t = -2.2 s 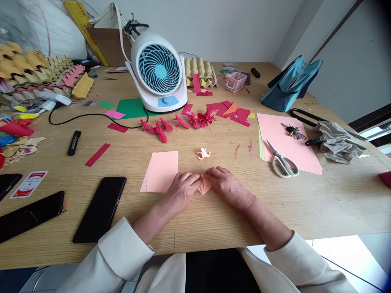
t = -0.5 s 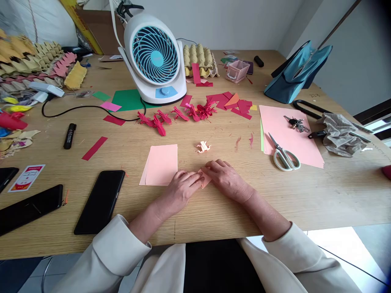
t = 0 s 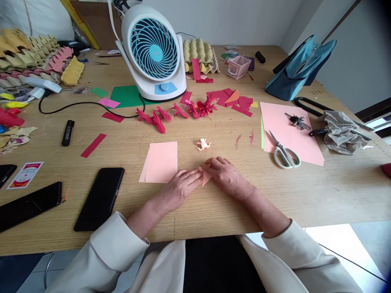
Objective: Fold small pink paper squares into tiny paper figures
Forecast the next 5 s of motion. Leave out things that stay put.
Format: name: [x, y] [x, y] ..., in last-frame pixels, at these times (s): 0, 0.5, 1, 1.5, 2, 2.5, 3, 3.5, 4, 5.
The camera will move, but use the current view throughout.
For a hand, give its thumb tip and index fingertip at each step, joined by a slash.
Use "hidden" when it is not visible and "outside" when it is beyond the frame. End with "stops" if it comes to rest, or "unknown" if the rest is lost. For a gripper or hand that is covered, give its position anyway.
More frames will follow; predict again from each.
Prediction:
small folded pink paper: [205, 177] [205, 176] [203, 175] [204, 175] [205, 174] [202, 175] [205, 174] [208, 166] [205, 172] [201, 164]
left hand: [191, 185]/[207, 178] [190, 184]/[205, 178] [189, 182]/[204, 179] [191, 184]/[204, 179] [195, 194]/[206, 178] [189, 196]/[199, 182] [203, 171]/[198, 170] [209, 159]/[202, 162] [210, 163]/[205, 168] [202, 154]/[197, 160]
right hand: [208, 173]/[202, 170] [207, 174]/[201, 170] [207, 172]/[200, 168] [208, 172]/[200, 169] [209, 173]/[200, 169] [210, 172]/[201, 168] [209, 168]/[203, 166] [210, 162]/[213, 159] [205, 169]/[212, 173] [202, 177]/[212, 181]

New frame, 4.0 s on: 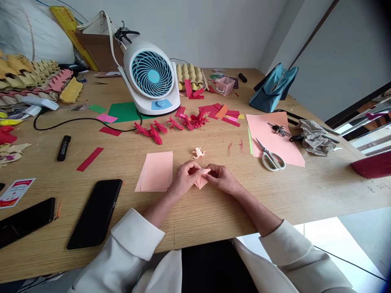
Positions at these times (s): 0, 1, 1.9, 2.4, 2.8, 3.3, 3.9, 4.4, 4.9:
small folded pink paper: [202, 178] [198, 171] [200, 168] [203, 175] [203, 173] [202, 168] [201, 169] [200, 173] [202, 174]
left hand: [206, 170]/[201, 175] [198, 162]/[194, 168] [200, 166]/[197, 173] [206, 172]/[199, 179] [205, 175]/[200, 180] [201, 168]/[199, 171] [203, 170]/[199, 173] [204, 171]/[201, 176] [205, 173]/[194, 180]
right hand: [202, 176]/[208, 179] [199, 183]/[209, 187] [199, 178]/[206, 183] [205, 170]/[207, 174] [206, 168]/[208, 171] [209, 164]/[212, 169] [208, 166]/[209, 165] [204, 171]/[205, 173] [206, 169]/[209, 174]

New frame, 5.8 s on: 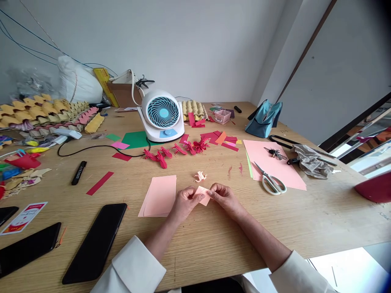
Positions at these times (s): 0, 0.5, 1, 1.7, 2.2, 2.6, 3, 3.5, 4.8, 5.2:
small folded pink paper: [203, 195] [207, 192] [207, 192] [201, 184] [200, 183] [197, 183] [196, 187] [197, 188] [198, 186] [196, 183]
left hand: [204, 195]/[199, 201] [203, 194]/[198, 200] [203, 194]/[196, 201] [197, 188]/[194, 194] [195, 188]/[193, 193] [194, 188]/[193, 192] [198, 190]/[201, 188] [199, 193]/[200, 196] [199, 193]/[195, 199] [199, 190]/[200, 191]
right hand: [208, 193]/[212, 197] [213, 186]/[217, 194] [213, 186]/[218, 195] [216, 184]/[217, 192] [210, 188]/[213, 188] [206, 191]/[201, 189] [204, 195]/[201, 195] [203, 196]/[202, 196] [201, 190]/[204, 191] [206, 185]/[208, 180]

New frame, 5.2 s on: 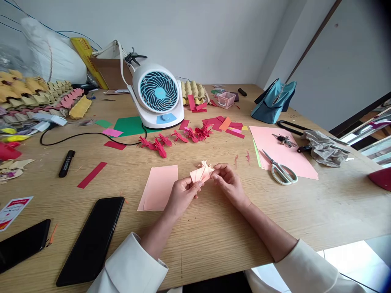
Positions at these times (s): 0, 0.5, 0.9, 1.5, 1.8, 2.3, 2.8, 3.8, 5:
small folded pink paper: [201, 174] [203, 176] [204, 177] [203, 179] [203, 179] [204, 182] [205, 181] [207, 177] [206, 177]
left hand: [204, 182]/[205, 182] [207, 184]/[207, 184] [209, 186]/[209, 190] [209, 186]/[207, 184] [208, 186]/[207, 185] [209, 187]/[207, 189] [209, 186]/[207, 188] [207, 186]/[199, 193] [209, 188]/[205, 192]
right hand: [213, 176]/[214, 170] [207, 183]/[210, 187] [209, 184]/[211, 186] [207, 182]/[210, 187] [207, 180]/[210, 186] [204, 183]/[208, 188] [207, 180]/[210, 188] [203, 185]/[204, 187] [212, 174]/[210, 188]

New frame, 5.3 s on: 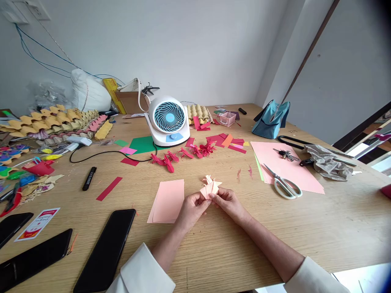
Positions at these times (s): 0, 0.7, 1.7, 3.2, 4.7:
small folded pink paper: [210, 189] [204, 203] [202, 202] [204, 192] [205, 190]
left hand: [213, 200]/[210, 204] [211, 198]/[206, 198] [210, 198]/[201, 204] [206, 193]/[204, 197] [209, 194]/[207, 190]
right hand: [210, 195]/[213, 203] [206, 205]/[214, 210] [207, 203]/[211, 209] [214, 195]/[213, 194] [211, 196]/[214, 198]

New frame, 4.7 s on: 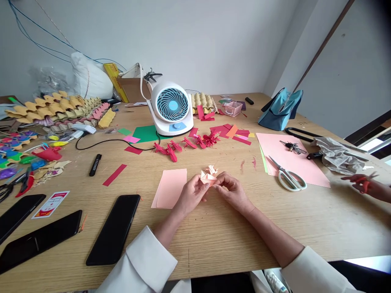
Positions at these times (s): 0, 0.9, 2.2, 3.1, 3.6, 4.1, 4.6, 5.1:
left hand: [212, 183]/[210, 180] [211, 186]/[207, 187] [210, 186]/[206, 190] [211, 186]/[206, 190] [210, 186]/[204, 189] [210, 186]/[204, 174] [211, 187]/[207, 177] [211, 185]/[208, 186]

